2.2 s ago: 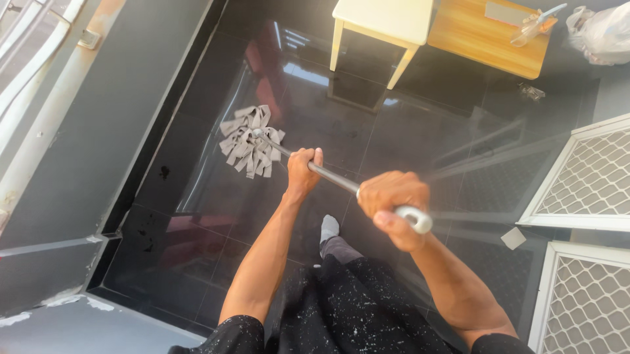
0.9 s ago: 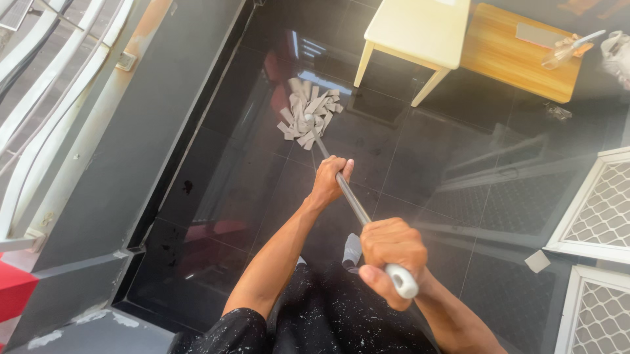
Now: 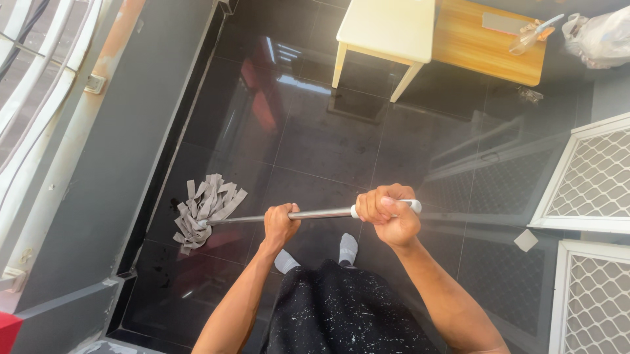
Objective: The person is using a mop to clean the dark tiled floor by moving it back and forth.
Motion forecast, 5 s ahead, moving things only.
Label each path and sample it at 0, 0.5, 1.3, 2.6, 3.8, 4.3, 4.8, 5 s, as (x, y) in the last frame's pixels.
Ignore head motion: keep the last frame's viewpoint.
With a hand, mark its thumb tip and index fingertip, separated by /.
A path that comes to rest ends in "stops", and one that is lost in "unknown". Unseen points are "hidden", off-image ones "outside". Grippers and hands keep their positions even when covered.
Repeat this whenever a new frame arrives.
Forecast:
gray strip mop with metal handle: (258, 218) (298, 172) (294, 186) (312, 174) (285, 203) (298, 163) (298, 171) (288, 190)
left hand: (294, 203)/(291, 217) (337, 169)/(328, 182) (330, 178)/(323, 192) (348, 172)/(339, 187) (328, 193)/(319, 203) (328, 178)/(323, 184) (329, 182)/(324, 189) (323, 193)/(317, 200)
right hand: (387, 204)/(393, 218) (435, 231)/(435, 241) (454, 193)/(441, 212) (477, 216)/(460, 231) (442, 163)/(440, 187) (399, 267)/(397, 283) (425, 257)/(418, 275) (445, 241)/(433, 263)

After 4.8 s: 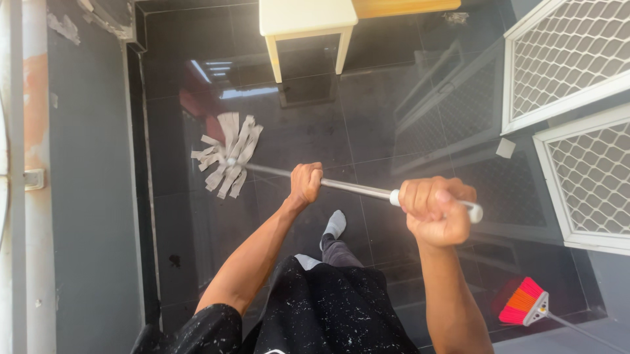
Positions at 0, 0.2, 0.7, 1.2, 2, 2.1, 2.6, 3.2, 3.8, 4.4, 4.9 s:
gray strip mop with metal handle: (285, 173) (284, 195) (281, 146) (218, 139) (269, 101) (257, 113) (258, 106) (266, 103) (206, 105) (260, 85) (231, 103)
left hand: (318, 171)/(315, 180) (317, 184)/(314, 193) (314, 146)/(310, 155) (260, 137)/(262, 149) (316, 108)/(313, 120) (302, 117)/(301, 123) (296, 126)/(289, 127) (307, 120)/(304, 132) (258, 126)/(252, 129) (305, 115)/(299, 122) (271, 123)/(270, 126)
right hand: (443, 199)/(442, 218) (453, 176)/(451, 201) (433, 146)/(432, 170) (346, 89)/(348, 113) (454, 58)/(437, 97) (417, 64)/(408, 96) (391, 97)/(384, 125) (392, 117)/(390, 140) (320, 106)/(316, 128) (367, 138)/(354, 162) (349, 116)/(342, 135)

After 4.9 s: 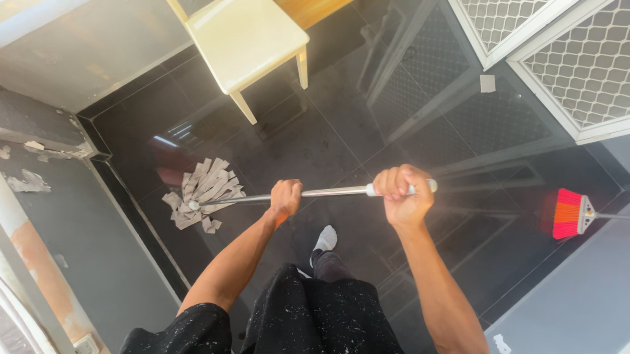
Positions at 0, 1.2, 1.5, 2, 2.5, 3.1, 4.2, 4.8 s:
gray strip mop with metal handle: (266, 198) (208, 152) (211, 126) (207, 162) (204, 163) (196, 160) (233, 171) (226, 177)
left hand: (299, 188)/(297, 190) (258, 153)/(255, 162) (261, 137)/(261, 147) (255, 159)/(252, 169) (250, 157)/(248, 170) (244, 154)/(244, 165) (269, 165)/(267, 172) (279, 190)/(280, 187)
right hand: (410, 174)/(410, 194) (328, 161)/(331, 179) (300, 179)/(311, 198) (333, 145)/(334, 169) (326, 138)/(331, 163) (313, 129)/(317, 154) (431, 188)/(412, 146) (358, 184)/(349, 205)

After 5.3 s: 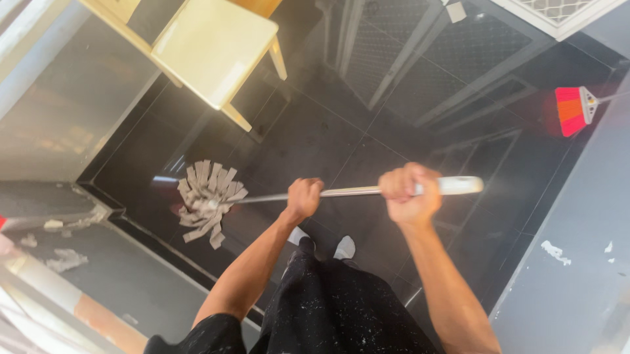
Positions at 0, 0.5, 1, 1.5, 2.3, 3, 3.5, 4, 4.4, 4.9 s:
gray strip mop with metal handle: (282, 197) (244, 206) (135, 211) (142, 184) (142, 142) (107, 126) (92, 87) (70, 128) (46, 69) (44, 89)
left hand: (319, 188)/(318, 187) (283, 189)/(281, 195) (201, 194)/(202, 200) (209, 174)/(212, 181) (208, 139)/(210, 148) (171, 123)/(174, 134) (162, 99)/(166, 110) (141, 127)/(141, 137) (129, 78)/(134, 88) (114, 86)/(120, 98)
right hand: (420, 170)/(416, 192) (362, 182)/(365, 194) (191, 262)/(216, 255) (213, 217)/(232, 220) (217, 163)/(229, 166) (173, 104)/(183, 117) (129, 105)/(145, 117) (126, 93)/(135, 107) (67, 29)/(87, 50) (86, 13)/(97, 25)

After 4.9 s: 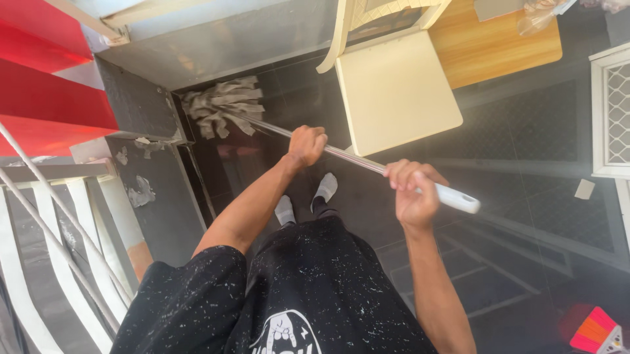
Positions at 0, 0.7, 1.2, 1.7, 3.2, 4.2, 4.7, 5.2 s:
gray strip mop with metal handle: (285, 133) (342, 113) (312, 116) (301, 132) (317, 150) (304, 190) (297, 187) (323, 221)
left hand: (323, 136)/(317, 144) (384, 135)/(376, 138) (356, 119)/(350, 128) (342, 129)/(338, 139) (356, 121)/(358, 138) (337, 155)/(341, 168) (342, 151)/(341, 164) (357, 180)/(359, 193)
right hand: (417, 175)/(414, 189) (484, 219)/(478, 231) (476, 174)/(468, 188) (470, 142)/(463, 159) (513, 56)/(508, 85) (465, 100)/(466, 126) (494, 162)/(489, 183) (500, 151)/(500, 177)

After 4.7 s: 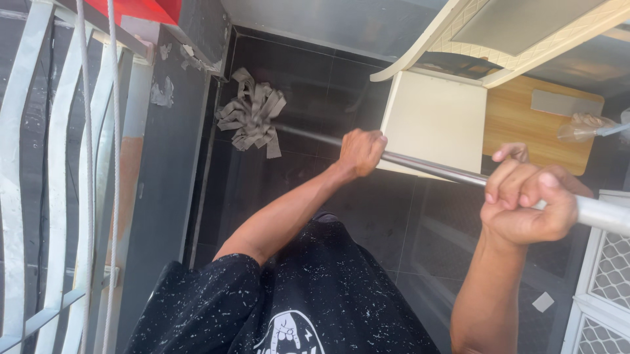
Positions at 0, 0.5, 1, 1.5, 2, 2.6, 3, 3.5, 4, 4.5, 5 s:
gray strip mop with metal handle: (335, 142) (337, 188) (372, 159) (346, 194) (407, 152) (397, 204) (435, 180) (385, 241) (370, 221) (341, 270) (415, 261)
left hand: (383, 137)/(374, 151) (381, 171)/(374, 186) (415, 149)/(403, 161) (381, 171)/(376, 185) (444, 145)/(431, 157) (427, 179)/(420, 192) (469, 163)/(454, 174) (416, 209)/(410, 220) (401, 192)/(393, 199) (371, 233)/(366, 243) (445, 228)/(432, 233)
right hand: (554, 180)/(534, 201) (549, 183)/(535, 209) (609, 198)/(587, 220) (522, 156)/(517, 174) outside/(611, 231) (607, 177)/(592, 197) outside (571, 211)/(559, 224) (558, 272)/(532, 273) (492, 257)/(479, 262) outside/(599, 348)

